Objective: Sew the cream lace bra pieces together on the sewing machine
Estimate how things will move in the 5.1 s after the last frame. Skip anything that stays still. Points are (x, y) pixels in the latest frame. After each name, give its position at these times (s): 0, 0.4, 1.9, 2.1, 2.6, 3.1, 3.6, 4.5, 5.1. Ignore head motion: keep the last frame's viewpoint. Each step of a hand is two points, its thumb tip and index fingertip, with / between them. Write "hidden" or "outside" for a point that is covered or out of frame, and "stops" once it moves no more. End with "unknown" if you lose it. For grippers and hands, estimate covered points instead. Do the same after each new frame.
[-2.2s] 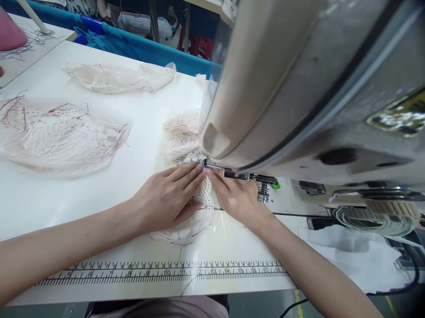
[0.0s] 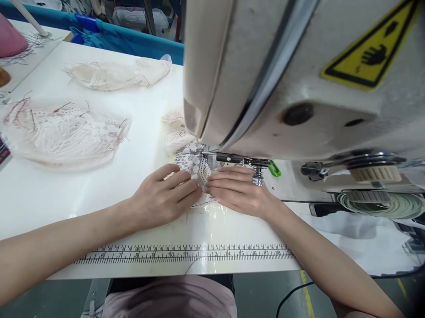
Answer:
cream lace bra piece: (196, 171) (196, 170) (196, 166) (195, 164) (191, 162) (192, 163) (194, 168) (189, 162) (188, 162)
left hand: (197, 190)/(199, 192) (195, 192)/(204, 185) (197, 191)/(208, 176) (193, 191)/(203, 180) (186, 183)/(194, 177) (191, 186)/(198, 170) (196, 188)/(201, 169) (194, 185)/(201, 179) (182, 179)/(195, 171)
right hand: (215, 192)/(209, 193) (215, 188)/(209, 186) (216, 185)/(211, 182) (212, 188)/(205, 185) (204, 187)/(198, 185) (209, 185)/(200, 184) (216, 179)/(206, 176) (218, 176)/(206, 173) (202, 178)/(198, 181)

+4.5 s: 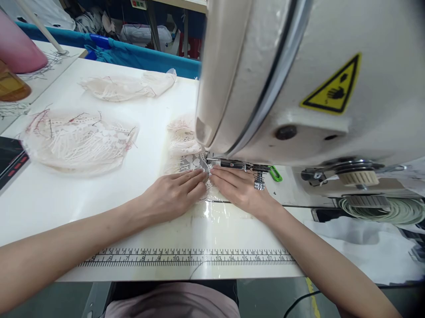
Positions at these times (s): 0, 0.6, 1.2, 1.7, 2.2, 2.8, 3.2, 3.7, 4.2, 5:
cream lace bra piece: (194, 168) (193, 168) (192, 169) (196, 170) (197, 169) (195, 166) (195, 162) (194, 160) (193, 159) (189, 156)
left hand: (199, 189)/(205, 184) (187, 184)/(199, 177) (195, 188)/(204, 173) (197, 189)/(206, 173) (198, 186)/(208, 172) (195, 185)/(207, 175) (193, 181)/(203, 171) (194, 182)/(206, 173) (198, 183)/(206, 171) (201, 183)/(207, 169)
right hand: (221, 182)/(209, 178) (206, 184)/(202, 186) (213, 184)/(205, 184) (219, 181)/(209, 183) (222, 178)/(213, 175) (220, 177)/(211, 173) (210, 179)/(205, 177) (208, 182)/(204, 182) (216, 179)/(206, 178) (223, 176)/(210, 174)

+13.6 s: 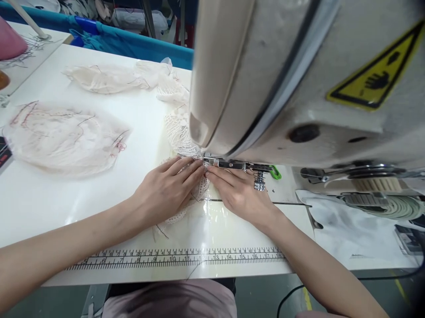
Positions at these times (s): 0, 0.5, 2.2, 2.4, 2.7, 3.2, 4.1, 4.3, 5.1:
cream lace bra piece: (185, 193) (185, 191) (194, 174) (195, 173) (194, 172) (196, 173) (194, 168) (193, 167) (189, 158)
left hand: (196, 184)/(204, 167) (195, 182)/(205, 167) (183, 173)/(190, 182) (189, 177)/(192, 183) (189, 182)/(207, 172) (190, 183)/(206, 169) (190, 181)/(206, 173) (187, 182)/(204, 173) (183, 177)/(199, 170)
right hand: (222, 180)/(209, 174) (221, 177)/(210, 172) (216, 182)/(205, 174) (217, 182)/(203, 183) (215, 182)/(203, 184) (217, 182)/(205, 182) (217, 179)/(206, 179) (217, 180)/(204, 180) (208, 182)/(201, 180)

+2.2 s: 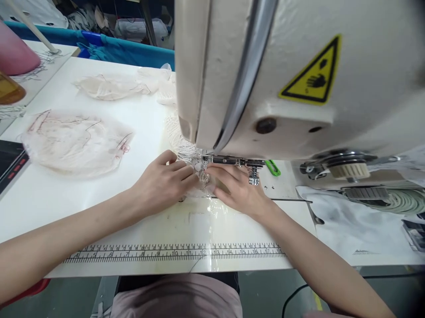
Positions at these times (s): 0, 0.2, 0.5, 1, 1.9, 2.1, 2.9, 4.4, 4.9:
cream lace bra piece: (194, 172) (195, 171) (193, 170) (195, 172) (193, 167) (193, 166) (188, 157) (187, 150) (184, 149)
left hand: (183, 171)/(190, 179) (189, 174)/(192, 181) (189, 180)/(206, 170) (190, 181)/(205, 168) (189, 178)/(205, 171) (187, 180)/(203, 171) (183, 175)/(199, 168) (195, 178)/(199, 165) (192, 177)/(199, 177)
right hand: (215, 180)/(204, 172) (216, 179)/(203, 180) (214, 179)/(203, 182) (215, 179)/(204, 180) (216, 177)/(205, 177) (216, 177)/(203, 178) (207, 179)/(200, 178) (218, 176)/(205, 171) (221, 174)/(204, 170)

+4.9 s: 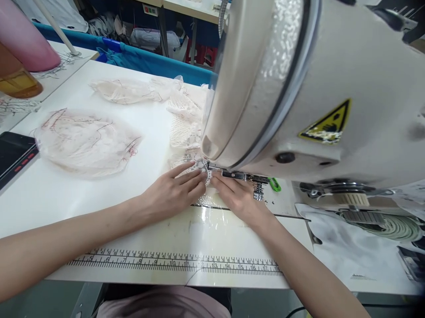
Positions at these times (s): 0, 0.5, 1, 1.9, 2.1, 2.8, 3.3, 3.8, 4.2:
cream lace bra piece: (191, 157) (192, 159) (191, 166) (189, 163) (189, 164) (190, 167) (192, 170) (193, 172) (191, 166)
left hand: (197, 186)/(202, 186) (196, 183)/(198, 184) (193, 187)/(193, 189) (197, 197)/(206, 180) (197, 198)/(207, 181) (196, 198)/(209, 179) (196, 198)/(211, 180) (193, 195)/(213, 178) (199, 193)/(207, 189)
right hand: (224, 185)/(208, 180) (217, 187)/(208, 183) (212, 191)/(208, 192) (205, 202)/(201, 204) (206, 201)/(201, 203) (210, 197)/(205, 201) (215, 195)/(210, 198) (218, 188)/(218, 189) (218, 190)/(210, 193)

